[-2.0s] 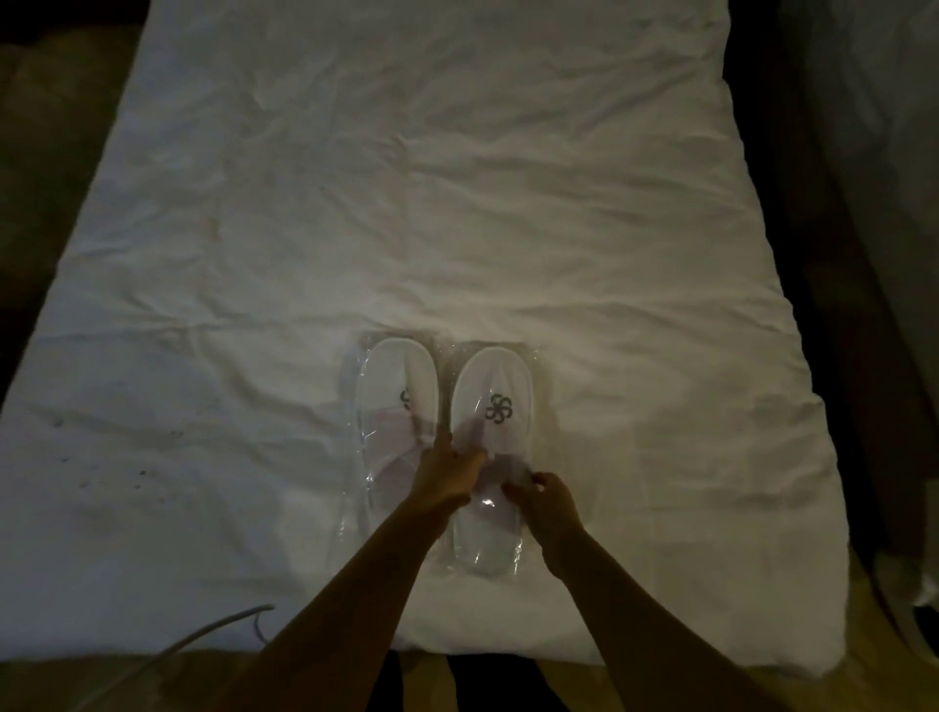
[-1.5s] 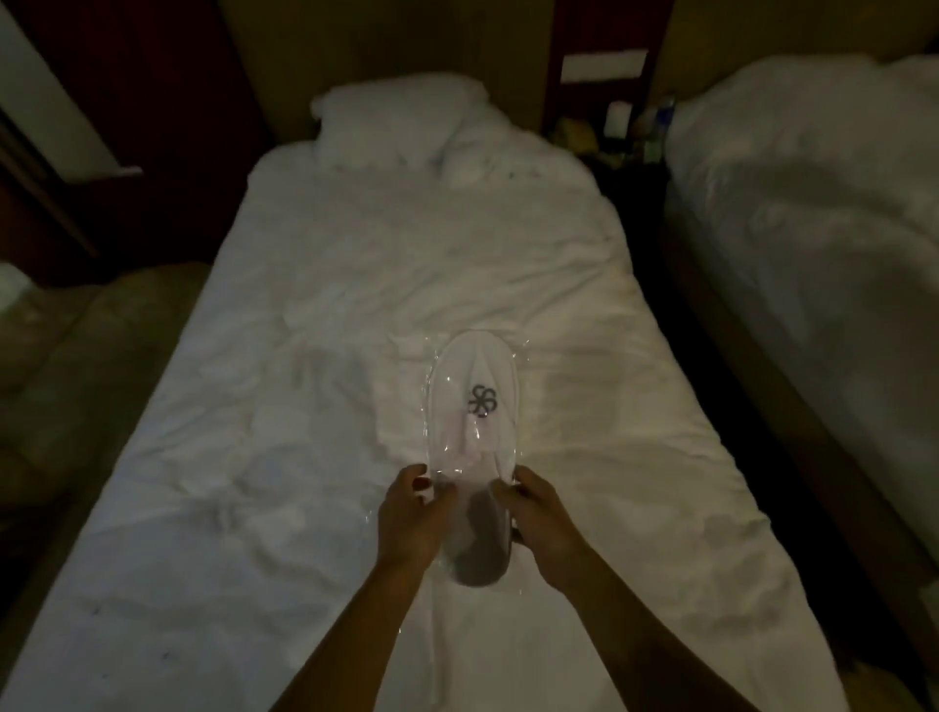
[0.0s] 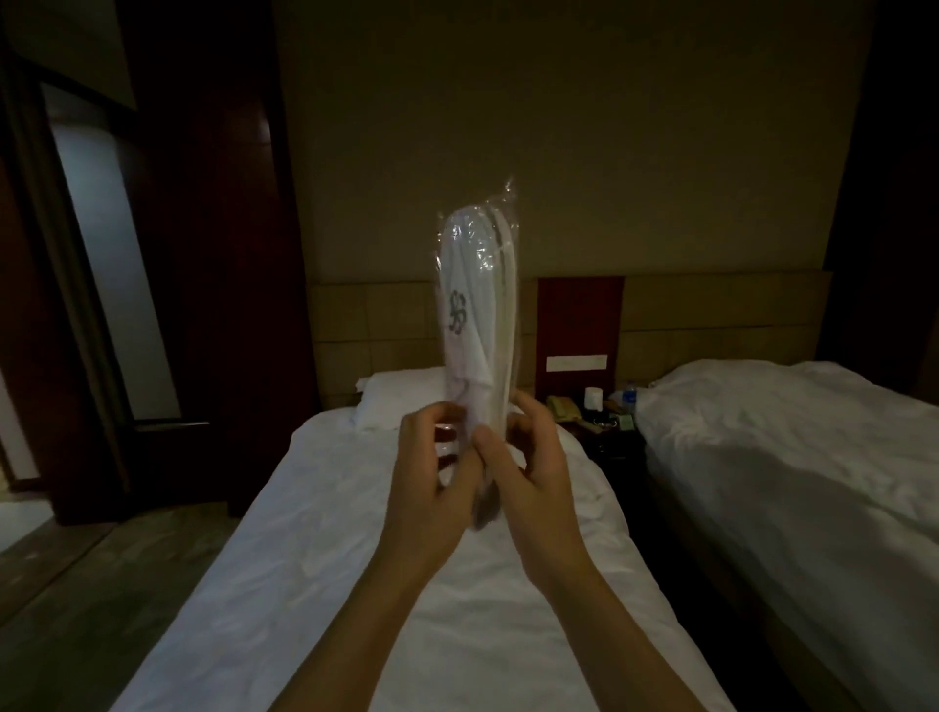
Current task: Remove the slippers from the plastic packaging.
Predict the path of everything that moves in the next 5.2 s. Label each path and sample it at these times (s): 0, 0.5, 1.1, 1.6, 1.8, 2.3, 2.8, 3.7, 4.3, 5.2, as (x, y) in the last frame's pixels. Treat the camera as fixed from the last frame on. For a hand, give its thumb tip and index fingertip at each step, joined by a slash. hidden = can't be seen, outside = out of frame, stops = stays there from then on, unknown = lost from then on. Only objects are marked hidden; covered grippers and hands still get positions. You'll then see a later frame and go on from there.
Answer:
white slipper with flower logo: (499, 352) (458, 364) (434, 375) (446, 404) (448, 428) (433, 501) (459, 677) outside outside outside
white slipper with flower logo: (468, 352) hidden hidden hidden hidden hidden hidden hidden hidden outside
clear plastic slipper bag: (478, 349) (455, 364) (432, 375) (442, 405) (445, 431) (437, 500) (423, 568) outside outside outside
left hand: (488, 433)/(470, 410) (438, 417)/(434, 401) (424, 412)/(426, 401) (430, 441)/(437, 427) (461, 481)/(447, 451) (444, 562)/(446, 553) (438, 635)/(441, 624) outside outside outside
right hand: (483, 429)/(494, 391) (446, 503)/(447, 480) (452, 560)/(444, 557) (477, 516)/(489, 482) (470, 533)/(485, 511) (450, 594)/(463, 572) outside outside outside outside

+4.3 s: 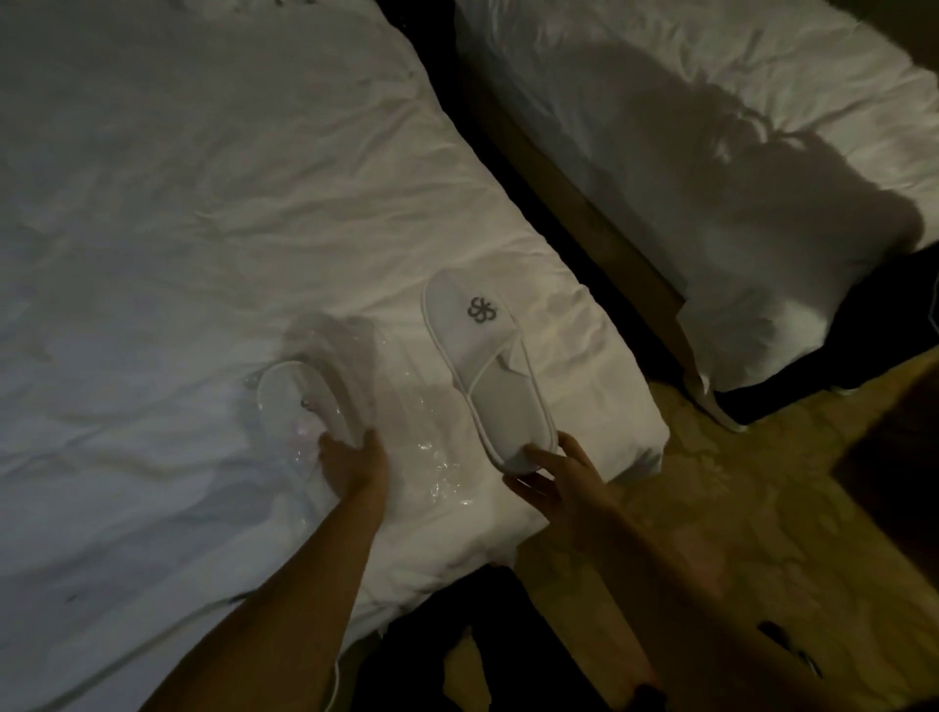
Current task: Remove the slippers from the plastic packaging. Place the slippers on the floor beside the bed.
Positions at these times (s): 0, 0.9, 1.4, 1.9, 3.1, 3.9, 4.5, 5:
white slipper with flower logo: (491, 370) (605, 354) (702, 316) (678, 329) (745, 343) (736, 290) (681, 333) (637, 366)
white slipper with flower logo: hidden (561, 339) (615, 338) (611, 321) (788, 296) (763, 289) (709, 321) (657, 359)
left hand: (377, 432)/(337, 437) (613, 369)/(615, 375) (649, 353)/(567, 347) (645, 366)/(619, 344) (683, 316)/(636, 310) (752, 308)/(738, 299) (689, 345)/(670, 334) (643, 375)/(625, 367)
right hand: (521, 453)/(526, 439) (623, 367)/(617, 378) (709, 337)/(724, 317) (679, 347)/(690, 337) (843, 340)/(841, 333) (791, 305)/(782, 305) (739, 335)/(736, 332) (679, 370)/(679, 363)

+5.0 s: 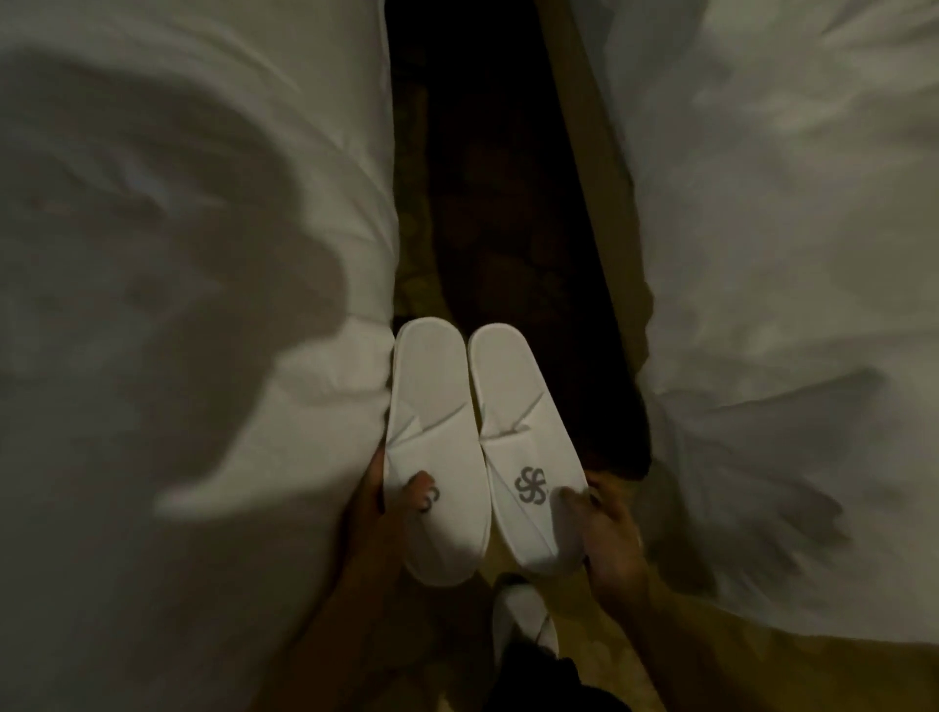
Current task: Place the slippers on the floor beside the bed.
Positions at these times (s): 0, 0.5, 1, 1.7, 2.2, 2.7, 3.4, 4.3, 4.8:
white slipper with flower logo: (436, 449) (441, 449) (413, 455) stops
white slipper with flower logo: (525, 448) (499, 449) (478, 443) (455, 449) (449, 447) stops
left hand: (432, 476)/(407, 440) (434, 458)/(423, 435) (411, 470)/(403, 460) (402, 476)/(403, 479) (396, 479)/(388, 469) (415, 488)/(374, 471) (424, 494)/(384, 464) (428, 494)/(415, 472) (420, 507)/(413, 473)
right hand: (562, 494)/(568, 479) (516, 479)/(530, 465) (496, 473)/(508, 458) (473, 479)/(487, 446) (470, 472)/(479, 438) (453, 483)/(461, 444) (434, 498)/(442, 450) (429, 516)/(445, 451) (436, 530)/(442, 466)

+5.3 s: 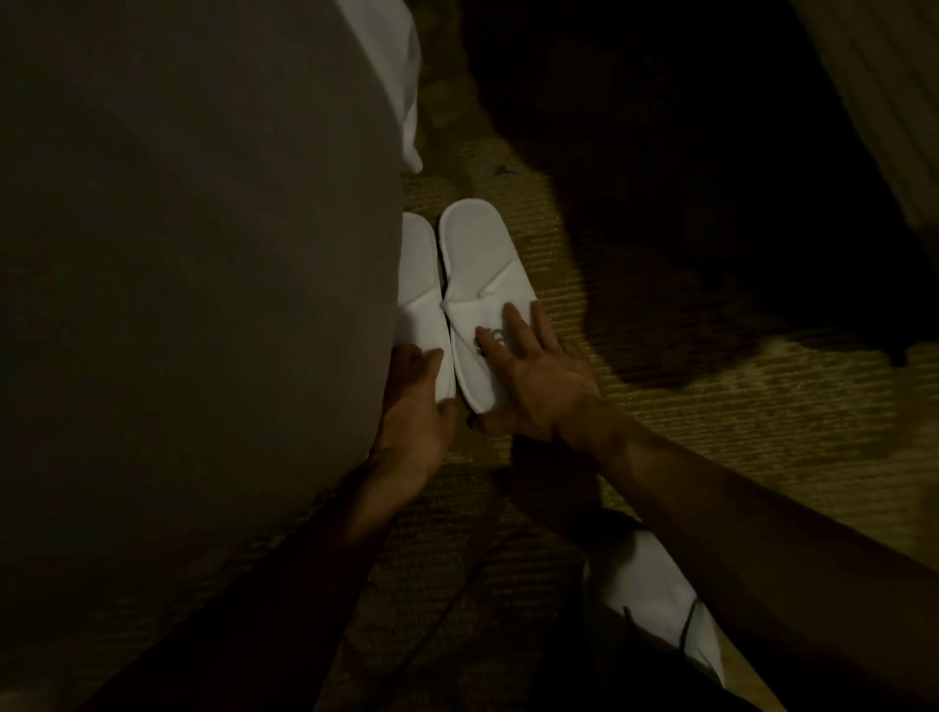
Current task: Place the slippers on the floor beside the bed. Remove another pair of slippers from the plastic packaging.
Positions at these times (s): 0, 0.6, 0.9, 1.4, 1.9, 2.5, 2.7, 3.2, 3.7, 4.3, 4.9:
left hand: (450, 392)/(432, 341) (453, 364)/(445, 342) (497, 268)/(501, 263) unknown
right hand: (473, 425)/(480, 321) (464, 378)/(476, 330) (502, 276)/(512, 269) unknown

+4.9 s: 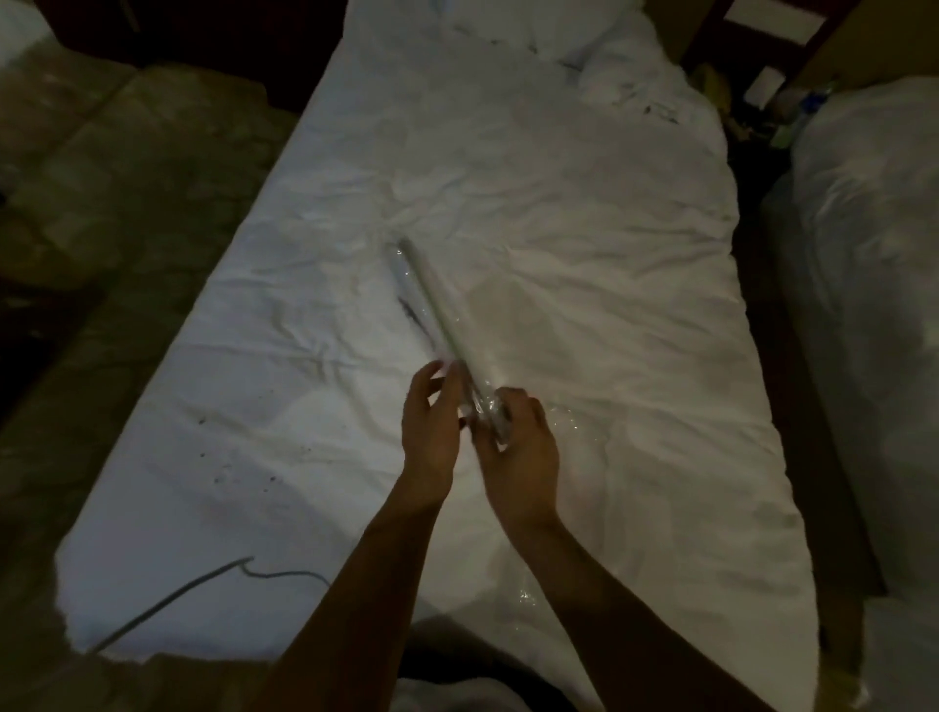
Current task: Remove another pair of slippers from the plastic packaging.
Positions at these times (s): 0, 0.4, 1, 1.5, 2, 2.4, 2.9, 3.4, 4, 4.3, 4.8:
white slipper with creased logo: (452, 335) (483, 329) (458, 286) (444, 349) (460, 353) (476, 415) (523, 468) (604, 582) (623, 596) (501, 522) (56, 469)
white slipper with creased logo: (436, 338) hidden hidden hidden hidden hidden hidden hidden hidden (460, 451) (90, 421)
clear plastic slipper bag: (445, 338) (477, 331) (456, 291) (440, 349) (451, 354) (466, 414) (489, 408) (483, 391) (475, 458) (542, 503) (542, 503)
left hand: (456, 365)/(451, 361) (482, 383)/(493, 368) (469, 353)/(466, 331) (471, 376)/(464, 361) (478, 375)/(454, 363) (477, 420)/(465, 419) (502, 415)/(480, 419) (508, 438)/(493, 425) (519, 522)/(470, 495) (463, 494)/(515, 515) (22, 487)/(91, 518)
right hand: (471, 422)/(484, 399) (464, 463)/(488, 410) (444, 499)/(445, 466) (515, 428)/(522, 396) (495, 415)/(499, 413) (516, 467)/(510, 460) (571, 539)/(573, 531) (683, 701)/(671, 670) outside/(650, 703) (504, 666)/(489, 625) (28, 535)/(96, 515)

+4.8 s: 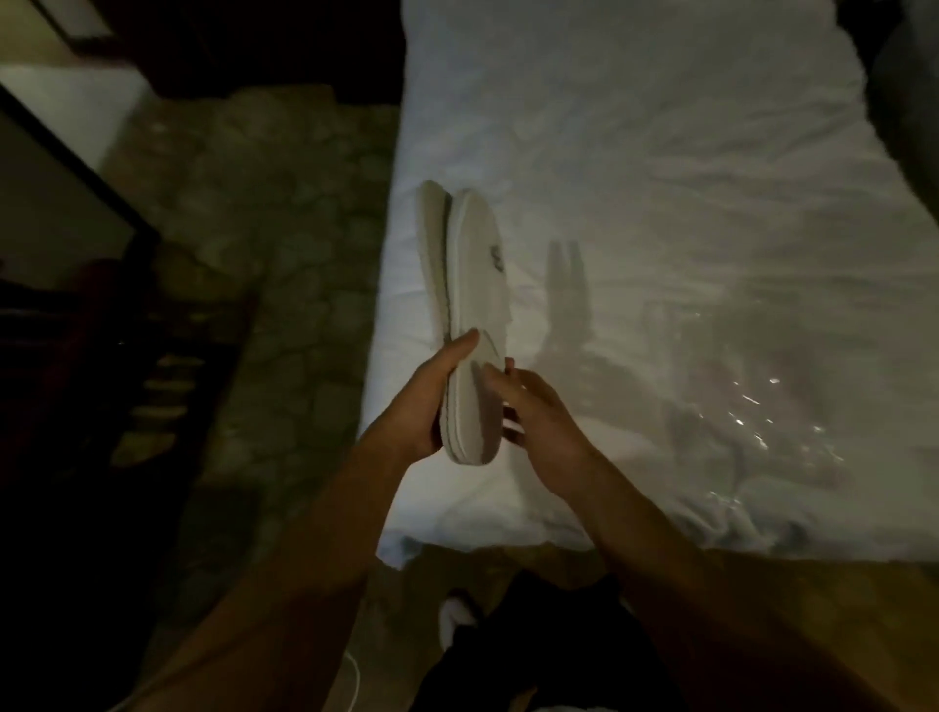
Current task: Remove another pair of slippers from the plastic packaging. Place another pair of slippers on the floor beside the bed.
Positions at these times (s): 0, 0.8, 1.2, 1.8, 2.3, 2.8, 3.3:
white slipper with creased logo: (478, 326) (292, 259) (193, 270) (53, 336) (89, 272) (117, 296) (171, 417)
white slipper with creased logo: (440, 316) (212, 262) (125, 251) (35, 284) (134, 251) (186, 304) (247, 416)
left hand: (477, 332)/(511, 357) (200, 252)/(203, 288) (137, 267)/(152, 266) outside/(48, 306) (106, 299)/(143, 302) (106, 332)/(123, 318) (148, 448)/(164, 436)
right hand: (483, 368)/(484, 372) (290, 289)/(320, 288) (195, 308)/(209, 300) (130, 257)/(166, 243) (136, 312)/(192, 303) (183, 341)/(201, 337) (262, 439)/(275, 426)

